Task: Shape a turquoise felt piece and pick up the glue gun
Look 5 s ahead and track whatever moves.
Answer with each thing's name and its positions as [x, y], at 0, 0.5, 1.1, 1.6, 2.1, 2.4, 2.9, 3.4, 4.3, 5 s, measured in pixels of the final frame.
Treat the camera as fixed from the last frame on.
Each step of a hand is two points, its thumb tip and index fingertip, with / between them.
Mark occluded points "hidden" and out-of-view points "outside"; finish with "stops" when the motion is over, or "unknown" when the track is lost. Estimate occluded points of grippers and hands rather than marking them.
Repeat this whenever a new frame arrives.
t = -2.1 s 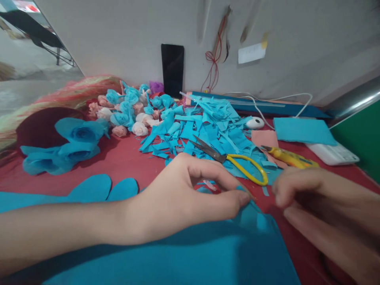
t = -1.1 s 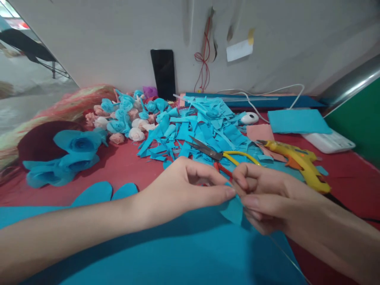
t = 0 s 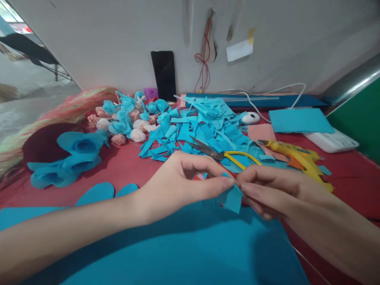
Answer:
turquoise felt petal: [233, 199] [234, 202] [230, 200] [228, 197] [233, 189] [239, 196] [240, 220] [237, 230] [242, 225] [245, 208]
thin metal wire: [286, 241] [280, 238] [271, 234] hidden hidden hidden hidden hidden hidden hidden
left hand: [232, 183]/[232, 191] [235, 184]/[231, 194] [233, 185]/[228, 195] [229, 186]/[226, 195] [223, 165]/[237, 184] [232, 185]/[243, 183] [238, 211]/[241, 209] [236, 209]/[232, 225] unknown
right hand: [236, 184]/[241, 201] [233, 190]/[241, 203] [235, 192]/[240, 205] [235, 191]/[236, 202] [249, 186]/[244, 200] [245, 189]/[248, 202] [244, 213]/[246, 225] [238, 217]/[245, 231] [236, 221]/[246, 232] [235, 217]/[245, 219]

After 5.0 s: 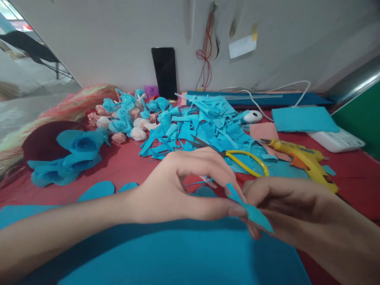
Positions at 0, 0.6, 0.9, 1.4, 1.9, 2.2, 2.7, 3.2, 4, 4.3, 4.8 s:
turquoise felt petal: [249, 211] [243, 190] [241, 194] [243, 198] [247, 199] [244, 200] [243, 201] [244, 198] [242, 193] [242, 191] [241, 189]
left hand: [242, 217]/[244, 211] [237, 201]/[235, 192] [237, 203]/[246, 201] [238, 209]/[258, 206] [237, 208]/[252, 204] [237, 212]/[252, 209] [237, 211]/[252, 207] [236, 209]/[248, 206] [235, 201]/[239, 199] [237, 198]/[236, 201] [239, 197]/[237, 198]

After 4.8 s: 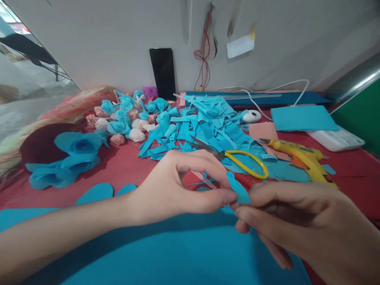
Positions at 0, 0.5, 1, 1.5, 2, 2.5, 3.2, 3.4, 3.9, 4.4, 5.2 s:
left hand: [236, 199]/[234, 200] [239, 211]/[239, 207] [238, 212]/[241, 208] [237, 205]/[244, 204] [238, 212]/[243, 208] [239, 209]/[248, 209] [243, 203]/[247, 194] [236, 188]/[241, 192] [232, 187]/[240, 191] [232, 188]/[234, 198] [231, 192]/[239, 193]
right hand: [235, 213]/[241, 232] [237, 215]/[246, 234] [230, 218]/[240, 236] [239, 208]/[240, 234] [244, 219]/[243, 229] [246, 218]/[242, 216] [267, 203]/[258, 205] [260, 204]/[248, 204] [247, 199]/[239, 198] [243, 193]/[236, 197] [247, 200]/[244, 203]

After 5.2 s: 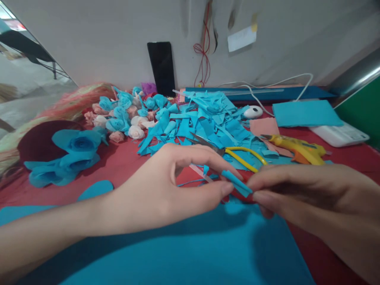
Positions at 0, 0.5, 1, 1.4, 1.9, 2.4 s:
turquoise felt petal: [237, 184] [234, 186] [235, 187] [237, 197] [241, 208] [247, 221]
left hand: [232, 188]/[241, 189] [231, 181]/[234, 194] [229, 179]/[234, 192] [228, 202]/[238, 199] [242, 220]/[248, 216] unknown
right hand: [249, 196]/[246, 199] [243, 194]/[237, 199] [248, 196]/[244, 200] [243, 200]/[244, 206] [248, 219]/[251, 216] [228, 204]/[228, 215]

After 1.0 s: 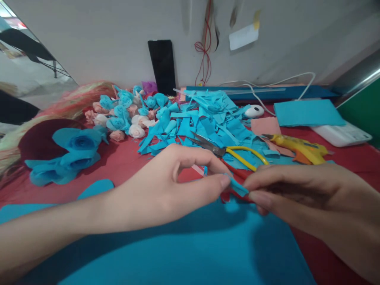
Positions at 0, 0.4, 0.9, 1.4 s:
turquoise felt petal: [237, 187] [239, 197] [243, 208] [250, 221]
left hand: [230, 178]/[236, 192] [230, 201]/[240, 198] [244, 220]/[250, 216] unknown
right hand: [250, 196]/[246, 200] [245, 199]/[246, 206] [250, 219]/[254, 216] [230, 204]/[229, 215]

